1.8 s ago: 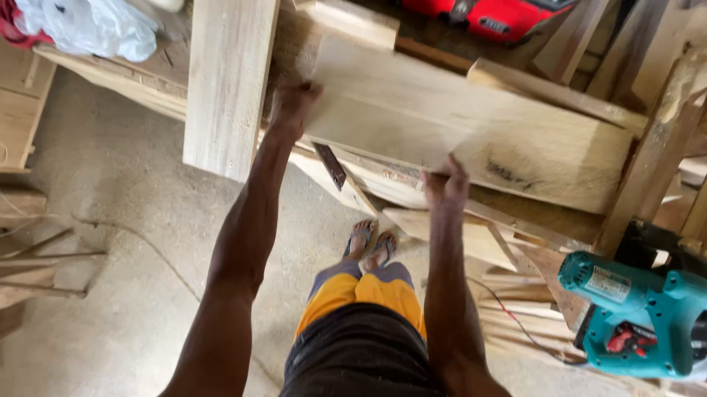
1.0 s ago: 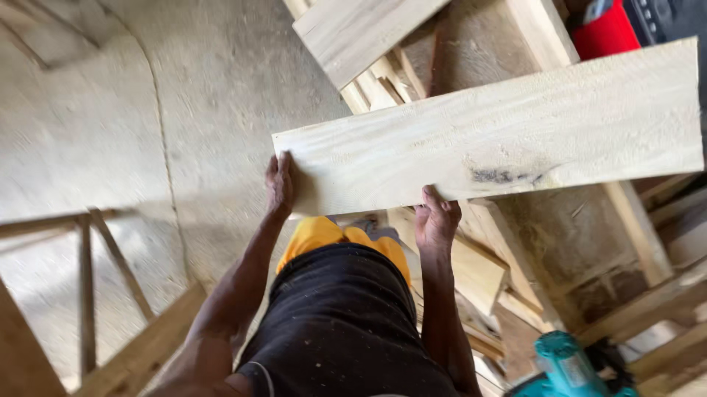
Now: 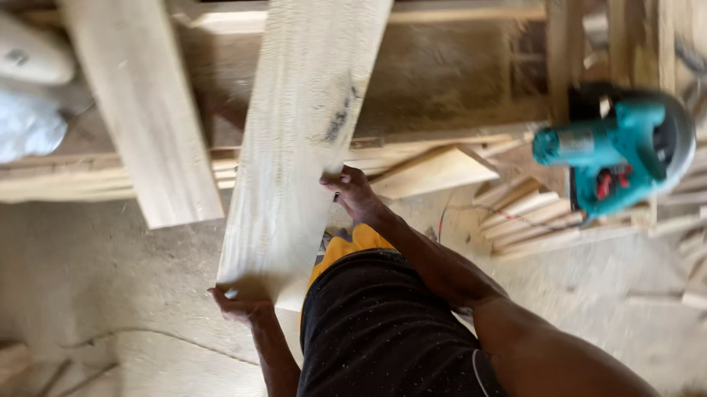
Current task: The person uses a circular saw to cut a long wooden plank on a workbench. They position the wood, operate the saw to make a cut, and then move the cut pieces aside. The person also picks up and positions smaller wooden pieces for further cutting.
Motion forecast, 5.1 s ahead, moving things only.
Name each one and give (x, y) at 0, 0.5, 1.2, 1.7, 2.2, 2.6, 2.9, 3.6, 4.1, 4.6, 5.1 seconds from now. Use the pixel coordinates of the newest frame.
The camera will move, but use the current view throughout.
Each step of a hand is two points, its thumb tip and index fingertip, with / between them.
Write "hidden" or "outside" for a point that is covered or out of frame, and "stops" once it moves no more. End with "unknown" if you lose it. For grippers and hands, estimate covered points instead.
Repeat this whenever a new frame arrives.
wide pale plank with a dark knot: (307, 110) (406, 120) (476, 126) (487, 126) stops
wide grey-streaked plank with a notched end: (135, 83) (135, 83) (135, 83) (141, 90) (142, 47) (150, 80) (159, 79) (381, 138) (390, 124) (390, 102) (400, 108)
left hand: (212, 290)/(229, 294) (294, 226)/(301, 227) (379, 207)/(382, 198) (146, 135)/(112, 135) (133, 99)/(134, 115) (109, 112)/(115, 142) (143, 133)/(150, 138) (342, 122)/(335, 150) (364, 119)/(360, 120) (362, 130)/(358, 133) (369, 138)/(367, 144)
right hand: (323, 183)/(327, 176) (424, 149)/(418, 144) (512, 207)/(505, 222) (495, 239)/(495, 241) (298, 254)/(298, 245) (242, 236)/(251, 234) (286, 247)/(279, 256) (406, 266)/(394, 266) (423, 245)/(422, 243) (441, 249)/(437, 248) (455, 250)/(441, 260)

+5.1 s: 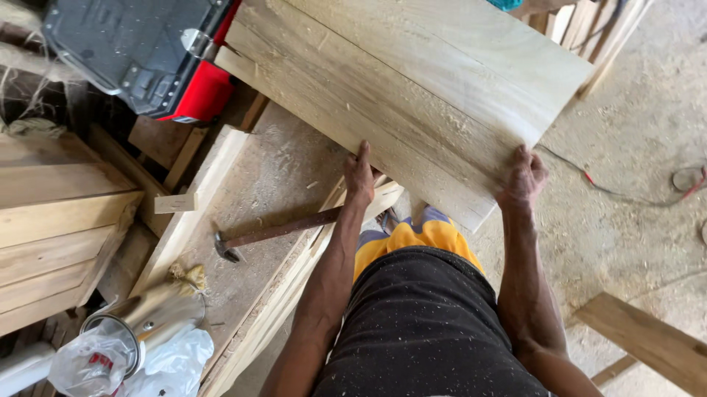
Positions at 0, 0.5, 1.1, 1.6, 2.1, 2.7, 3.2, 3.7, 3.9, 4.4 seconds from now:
left hand: (364, 140)/(368, 143) (363, 136)/(370, 139) (384, 140)/(382, 147) (363, 56)/(343, 33) (352, 51)/(339, 34) (570, 171)/(573, 163) (596, 150)/(591, 151) outside/(694, 107) outside outside
right hand: (522, 142)/(519, 162) (531, 138)/(523, 155) (537, 125)/(525, 132) (522, 141)/(505, 148) (542, 190)/(533, 186) (616, 246)/(602, 246) outside outside outside outside

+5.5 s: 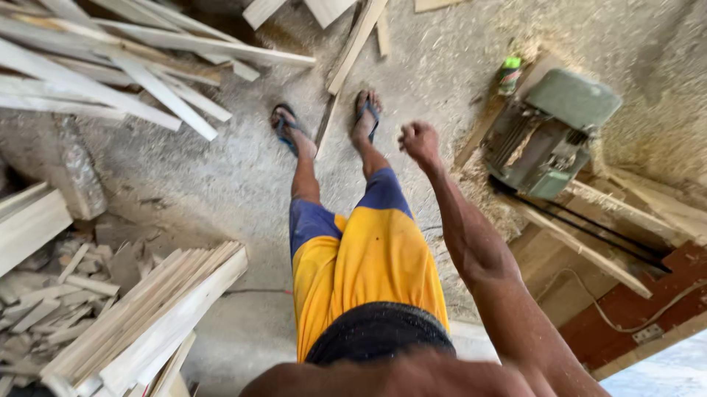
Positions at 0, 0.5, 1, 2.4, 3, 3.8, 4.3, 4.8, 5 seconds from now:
left hand: outside outside outside (219, 326)/(212, 321) (229, 324)/(231, 315) (205, 349)/(211, 337) (209, 357)/(216, 345) outside outside
right hand: (394, 112)/(389, 119) (357, 118)/(356, 122) (255, 154)/(262, 152) (63, 280)/(67, 275) (96, 306)/(96, 301) outside outside outside outside

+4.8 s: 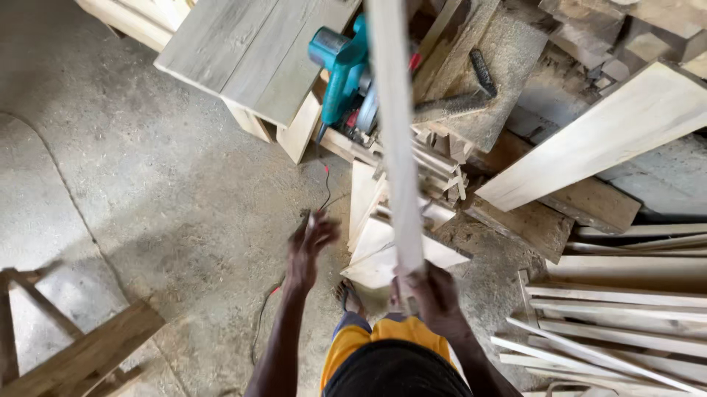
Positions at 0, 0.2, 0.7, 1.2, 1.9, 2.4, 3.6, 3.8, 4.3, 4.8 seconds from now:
wide pale plank with a dark knot: (304, 44) (304, 44) (304, 44) (304, 44) (304, 44) (304, 44) (325, 50) (306, 31) outside outside
long narrow wooden strip: (394, 121) (296, 152) (229, 203) (233, 233) (182, 122) (215, 34) (225, 36) (221, 39) (165, 38) (112, 14)
left hand: (311, 225)/(321, 217) (304, 209)/(318, 194) (243, 272)/(240, 270) (212, 268)/(210, 255) (181, 140)/(167, 124) (206, 50)/(203, 37) (217, 58)/(218, 52) (218, 59)/(219, 55) (171, 48)/(174, 48) (113, 39)/(115, 39)
right hand: (412, 273)/(400, 274) (360, 305)/(356, 303) (294, 269)/(293, 254) (245, 196)/(246, 202) (211, 96)/(206, 111) (298, 87)/(297, 89) (322, 130)/(314, 153) (300, 122)/(283, 141) outside outside

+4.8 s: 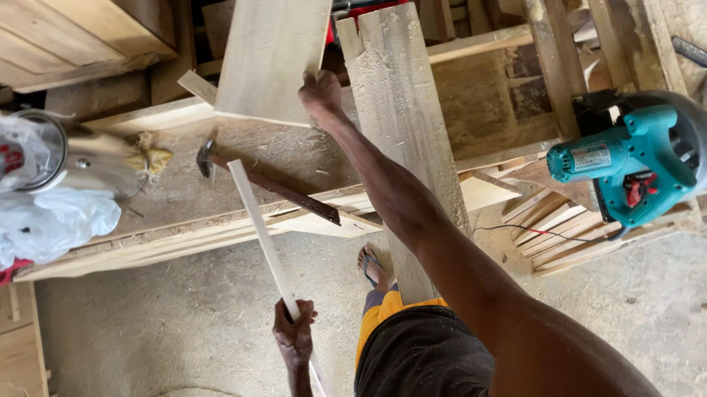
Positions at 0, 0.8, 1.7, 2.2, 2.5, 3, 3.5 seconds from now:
wide grey-streaked plank with a notched end: (400, 132) (401, 151) (289, 11) (302, 1) stops
long narrow wooden strip: (282, 281) (390, 255) (251, 275) (344, 224) (385, 164) (387, 139) (423, 119)
left hand: (308, 301)/(302, 298) (398, 276)/(386, 255) (271, 306)/(254, 293) (348, 241)/(336, 226) (394, 174)/(379, 159) (390, 154)/(373, 133) (436, 126)/(440, 103)
right hand: (308, 76)/(307, 78) (457, 234)/(460, 251) (303, 57)/(313, 77) (453, 143)/(449, 130) (626, 180)/(612, 175) (636, 152)/(625, 150) (654, 189)/(662, 198)

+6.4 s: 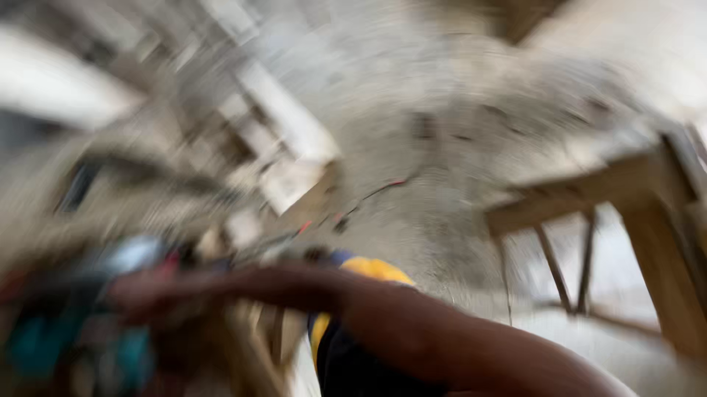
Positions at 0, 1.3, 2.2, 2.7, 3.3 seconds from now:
teal circular saw: (83, 314) (17, 357) (69, 333) stops
left hand: (130, 326)/(109, 334) (122, 376)/(107, 374) (215, 390)/(211, 384) (163, 193)/(145, 197) (184, 231)/(171, 246)
right hand: (85, 336)/(93, 315) outside/(41, 371) unknown

